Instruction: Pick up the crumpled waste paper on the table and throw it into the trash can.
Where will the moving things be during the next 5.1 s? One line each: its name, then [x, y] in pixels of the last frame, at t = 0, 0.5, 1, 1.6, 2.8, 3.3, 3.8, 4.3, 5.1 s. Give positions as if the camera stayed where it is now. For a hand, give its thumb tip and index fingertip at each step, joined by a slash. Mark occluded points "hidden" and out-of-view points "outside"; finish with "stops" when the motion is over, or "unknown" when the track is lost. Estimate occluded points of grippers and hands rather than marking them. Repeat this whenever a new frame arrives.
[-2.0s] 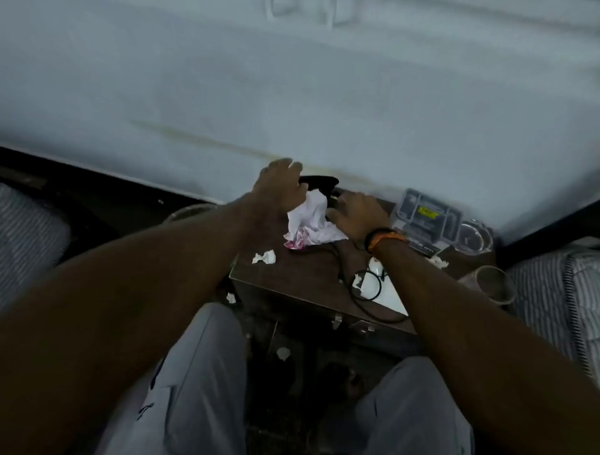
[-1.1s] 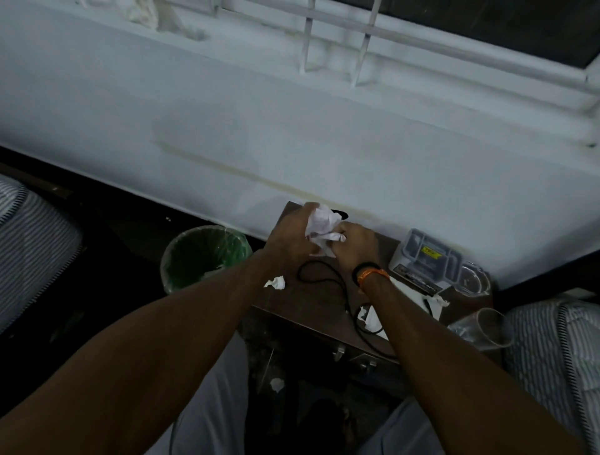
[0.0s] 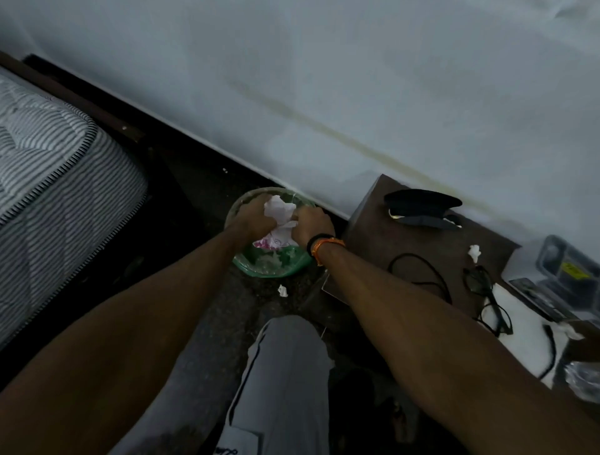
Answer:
large crumpled white and pink paper: [277, 223] [278, 248] stops
small white paper scrap: [364, 275] [364, 275] [372, 274] [372, 272] [447, 283] hidden hidden hidden hidden
small white paper scrap: [474, 252] [474, 252] [474, 252] [478, 248] [513, 266] [550, 330] hidden hidden hidden
small white paper scrap: [567, 332] [567, 332] [567, 332] [567, 332] [567, 332] [567, 332] [567, 332] [554, 326] [501, 321]
left hand: [277, 221]/[278, 203] [307, 223]/[307, 219] [381, 287]/[366, 264] [376, 275]/[372, 268] [453, 288]/[463, 288] [476, 337]/[474, 331] [479, 331]/[475, 332] [493, 312]/[491, 315] [491, 307]/[492, 309]
right hand: [295, 229]/[293, 223] [338, 220]/[332, 210] [447, 269]/[437, 263] [473, 271]/[469, 257] [532, 280]/[516, 264] [566, 349]/[550, 333] [567, 359]/[553, 341] [547, 341]/[560, 328] [512, 327]/[496, 323]

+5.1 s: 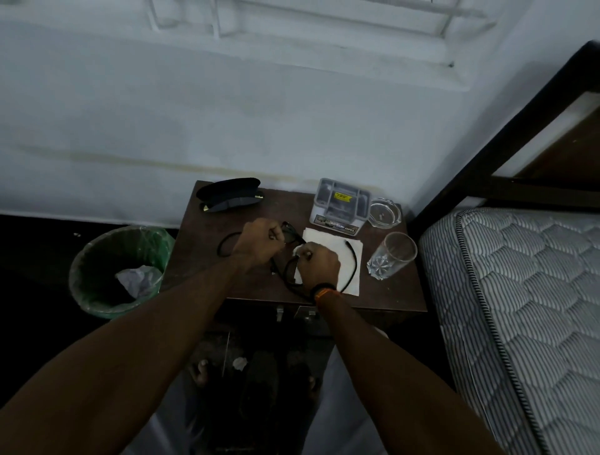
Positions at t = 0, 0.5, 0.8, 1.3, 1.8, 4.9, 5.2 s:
small white paper scrap: hidden [232, 253] [191, 263] [105, 265] hidden hidden hidden
small white paper scrap: [302, 251] [282, 262] [227, 269] [136, 258] [123, 259] hidden hidden
small white paper scrap: hidden [174, 321] [174, 321] [174, 321] [174, 321] hidden [150, 304]
small white paper scrap: [239, 363] [239, 363] [239, 363] [239, 363] [239, 363] [194, 345] [175, 329]
left hand: [278, 244]/[281, 244] [233, 259]/[232, 247] [194, 266]/[193, 262] [101, 271]/[103, 264] [103, 277]/[111, 269] [140, 347]/[149, 344] [118, 321]/[129, 315]
right hand: [302, 252]/[298, 254] [284, 260]/[276, 257] [230, 268]/[223, 264] [141, 256]/[136, 256] [130, 249]/[130, 248] [175, 352]/[177, 348] [155, 344]/[151, 338]

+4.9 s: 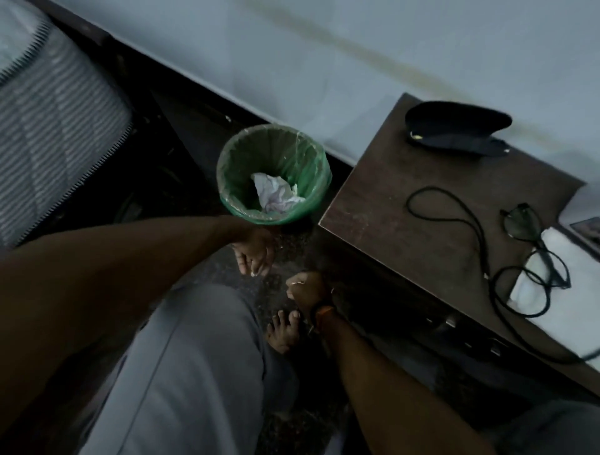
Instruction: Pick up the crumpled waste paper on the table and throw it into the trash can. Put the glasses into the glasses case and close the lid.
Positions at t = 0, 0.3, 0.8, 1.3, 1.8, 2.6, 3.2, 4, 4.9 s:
small white paper scrap: hidden [271, 223] [244, 176] hidden hidden hidden hidden hidden hidden
small white paper scrap: [295, 283] [286, 261] [276, 188] hidden hidden hidden hidden hidden hidden
black-framed eyeglasses: [534, 244] [534, 244] [534, 244] [534, 244] [534, 244] [534, 244] [547, 227] [555, 182] [458, 151]
black glasses case: [457, 129] [457, 129] [457, 129] [457, 129] [457, 129] [457, 129] [464, 128] [456, 140] [455, 146]
left hand: [262, 268]/[270, 268] [258, 233]/[270, 231] [237, 175]/[239, 169] [249, 180]/[256, 173] [342, 169]/[350, 157] [499, 206]/[503, 200] [453, 116]/[440, 122] [440, 151]/[433, 117] [425, 169]/[427, 122]
right hand: [289, 290]/[290, 285] [279, 275]/[276, 265] [269, 189]/[269, 190] [288, 170]/[282, 158] [403, 188]/[389, 175] [558, 252]/[541, 239] [547, 244]/[555, 240] [565, 205]/[563, 200] [479, 152]/[470, 142]

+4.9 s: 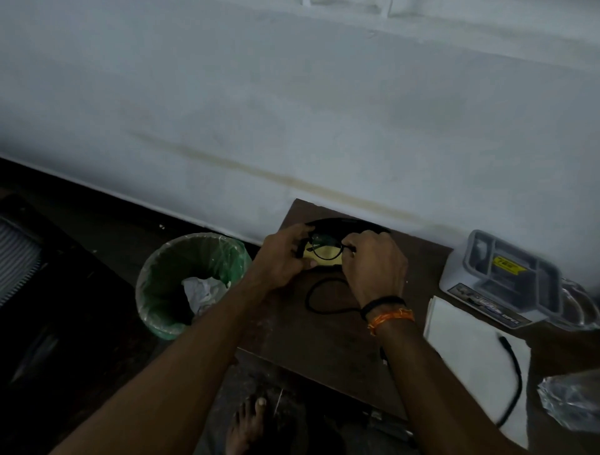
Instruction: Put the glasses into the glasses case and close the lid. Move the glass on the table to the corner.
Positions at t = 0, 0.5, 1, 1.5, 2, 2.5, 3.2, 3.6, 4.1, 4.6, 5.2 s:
black-framed eyeglasses: [336, 248] [330, 253] [341, 258] [341, 262] hidden hidden hidden hidden hidden hidden hidden
black glasses case: [339, 239] [339, 241] [341, 249] [342, 251] [343, 255] [342, 249] [338, 229] [346, 232] stops
clear drinking glass: [572, 401] [572, 401] [572, 401] [572, 401] [572, 401] [572, 401] [572, 401] [572, 401] [572, 401] [572, 401] outside
left hand: [316, 265]/[310, 224] [311, 265]/[309, 226] [313, 267]/[306, 233] [311, 268]/[312, 229] [317, 260]/[313, 233] [313, 251]/[300, 228] [314, 237]/[302, 217] [383, 276]/[382, 260] [497, 325]/[501, 311] [534, 395]/[531, 351] [538, 428]/[521, 354]
right hand: [351, 246]/[344, 238] [345, 257]/[338, 242] [385, 236]/[381, 229] [375, 263]/[378, 240] [367, 271]/[377, 246] [368, 264]/[385, 243] [369, 260]/[378, 234] [421, 300]/[421, 285] outside [593, 374]/outside outside

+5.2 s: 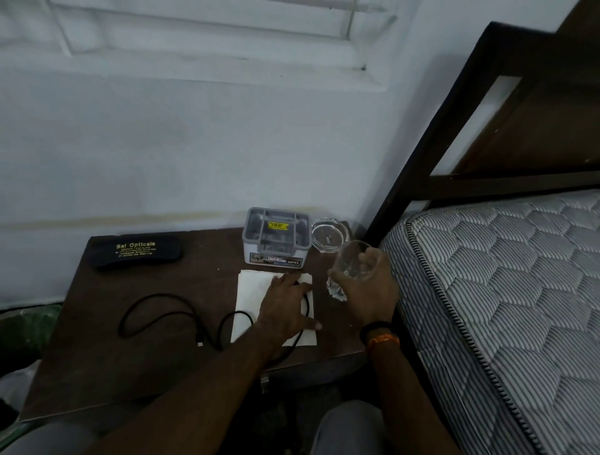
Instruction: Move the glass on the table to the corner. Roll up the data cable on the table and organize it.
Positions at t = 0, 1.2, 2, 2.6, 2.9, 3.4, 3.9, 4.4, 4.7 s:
clear drinking glass: [351, 270] [330, 220] stops
black data cable: [211, 340] [211, 340] [211, 340] [205, 349] [193, 338] [218, 274] [233, 229] [218, 226] [197, 207]
left hand: [322, 326]/[309, 283] [321, 326]/[308, 283] [187, 317]/[213, 300] [199, 314]/[195, 312] [159, 251]/[154, 257] [84, 234]/[91, 232] [100, 248]/[110, 236] [145, 298]/[145, 316] [126, 262]/[146, 244]
right hand: [328, 270]/[365, 250] [328, 230]/[359, 208] [232, 325]/[236, 327] [219, 335]/[221, 322] [224, 337]/[224, 313] [219, 293]/[224, 306] [237, 230]/[217, 242] [216, 230]/[205, 238] [208, 248]/[200, 243]

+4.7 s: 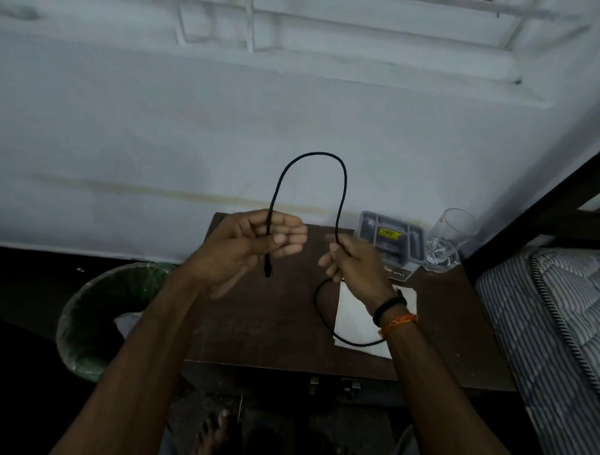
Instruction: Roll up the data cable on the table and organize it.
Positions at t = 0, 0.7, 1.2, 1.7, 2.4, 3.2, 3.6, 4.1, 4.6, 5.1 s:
black data cable: [341, 202] [316, 192] [303, 256] [280, 233] [300, 245] [283, 236] [279, 238] [300, 240] [290, 233] [277, 222]
left hand: [284, 241]/[298, 228] [294, 246]/[315, 254] [313, 249]/[336, 239] [285, 225]/[282, 188] [284, 266]/[304, 243] [288, 220]/[302, 207] [285, 227]/[281, 195] [303, 246]/[307, 258] [289, 222]/[308, 238] [284, 211]/[288, 197]
right hand: [335, 242]/[325, 236] [325, 238]/[309, 194] [302, 238]/[296, 231] [297, 241]/[287, 250] [310, 240]/[306, 244] [297, 248]/[285, 252] [291, 262]/[291, 270] [313, 240]/[311, 243] [333, 234]/[317, 224] [304, 248]/[299, 252]

